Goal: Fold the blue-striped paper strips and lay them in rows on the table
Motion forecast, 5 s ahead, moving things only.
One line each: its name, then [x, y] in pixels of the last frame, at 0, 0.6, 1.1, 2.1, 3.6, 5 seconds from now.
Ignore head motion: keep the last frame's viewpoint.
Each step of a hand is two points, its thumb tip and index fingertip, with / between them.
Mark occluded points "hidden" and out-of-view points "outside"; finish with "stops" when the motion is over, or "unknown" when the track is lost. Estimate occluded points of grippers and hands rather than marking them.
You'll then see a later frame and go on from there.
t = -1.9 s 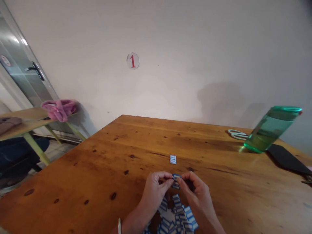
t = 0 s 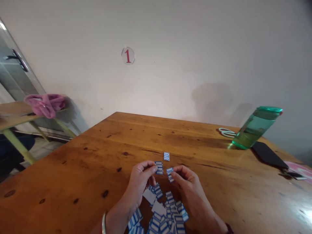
blue-striped paper piece: [159, 168] [165, 175] [166, 176] [167, 175] [168, 175] [158, 169]
left hand: [159, 166]/[157, 169] [164, 172]/[164, 175] [165, 174]/[165, 177] [167, 174]/[166, 180] [169, 177]/[167, 175] [158, 169]/[155, 170]

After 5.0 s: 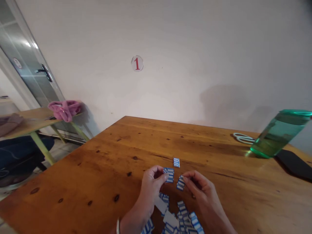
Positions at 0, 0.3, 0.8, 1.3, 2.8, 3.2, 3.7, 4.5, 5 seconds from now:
blue-striped paper piece: [169, 175] [172, 177] [173, 179] [176, 182] [183, 183] [180, 185] [172, 178] [175, 181] [176, 182]
blue-striped paper piece: [181, 183] [180, 183] [180, 183] [179, 185] hidden hidden [186, 177] [179, 183] [179, 183]
left hand: [169, 175]/[166, 176] [172, 177]/[169, 178] [173, 179]/[170, 179] [175, 182]/[174, 183] [182, 192]/[180, 192] [176, 186]/[177, 187] [174, 178]/[171, 178] [175, 180]/[170, 181] [176, 182]/[171, 182]
right hand: [182, 177]/[182, 181] [181, 178]/[180, 180] [181, 178]/[183, 182] [181, 179]/[184, 185] [186, 178]/[182, 168] [184, 184]/[176, 175] [187, 176]/[187, 179] [180, 180]/[184, 188] [179, 181]/[184, 189]

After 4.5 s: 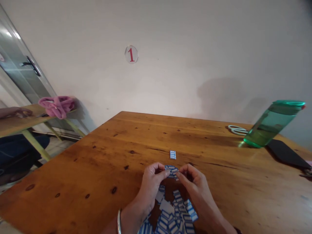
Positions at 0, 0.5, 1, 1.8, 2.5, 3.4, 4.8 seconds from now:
left hand: [170, 171]/[166, 173] [171, 173]/[166, 173] [174, 173]/[169, 174] [177, 173]/[171, 176] [177, 172]/[172, 175] [170, 174]/[173, 172] [169, 199]/[168, 172]

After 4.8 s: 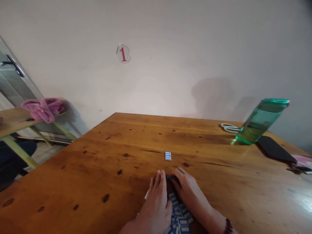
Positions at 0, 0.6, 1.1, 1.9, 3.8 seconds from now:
blue-striped paper piece: [169, 177] [170, 178] [168, 175] [168, 183] [178, 158]
left hand: [165, 203]/[164, 174] [167, 206]/[165, 175] [161, 180]/[163, 169] [162, 181]/[166, 182] [154, 167]/[158, 169]
right hand: [173, 177]/[170, 182] [173, 176]/[171, 182] [170, 176]/[171, 182] [168, 176]/[170, 182] [181, 153]/[183, 151]

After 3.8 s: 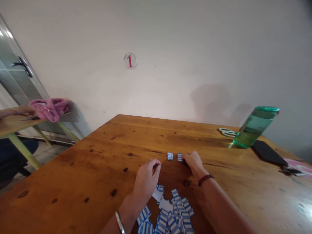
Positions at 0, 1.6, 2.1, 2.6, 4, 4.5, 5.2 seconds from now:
pile of blue-striped paper pieces: [170, 213] hidden hidden [170, 220] [172, 214] [175, 217] [175, 217]
left hand: [158, 166]/[162, 168] [161, 186]/[166, 175] unknown

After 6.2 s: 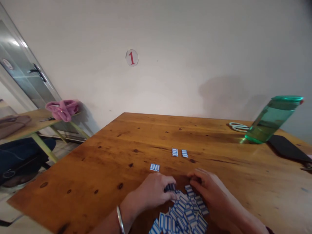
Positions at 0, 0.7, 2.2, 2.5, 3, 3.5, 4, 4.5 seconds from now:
blue-striped paper piece: [155, 167] hidden [157, 168] [155, 168] [165, 169] [175, 170] [179, 171] [174, 169]
blue-striped paper piece: [189, 190] [189, 190] [193, 179] [192, 176] [190, 175] [194, 177] [191, 179] [189, 176]
left hand: [176, 198]/[177, 191] [164, 164]/[164, 166] [156, 168]/[160, 165] [155, 170]/[158, 167] [168, 162]/[166, 161] [176, 173]/[174, 172] [180, 172]/[180, 174] [178, 168]/[177, 167]
right hand: [192, 180]/[187, 180] [193, 183]/[184, 180] [192, 176]/[194, 180] [191, 174]/[193, 178] [192, 172]/[193, 175] [194, 171]/[196, 175] [192, 173]/[193, 177] [190, 173]/[189, 175]

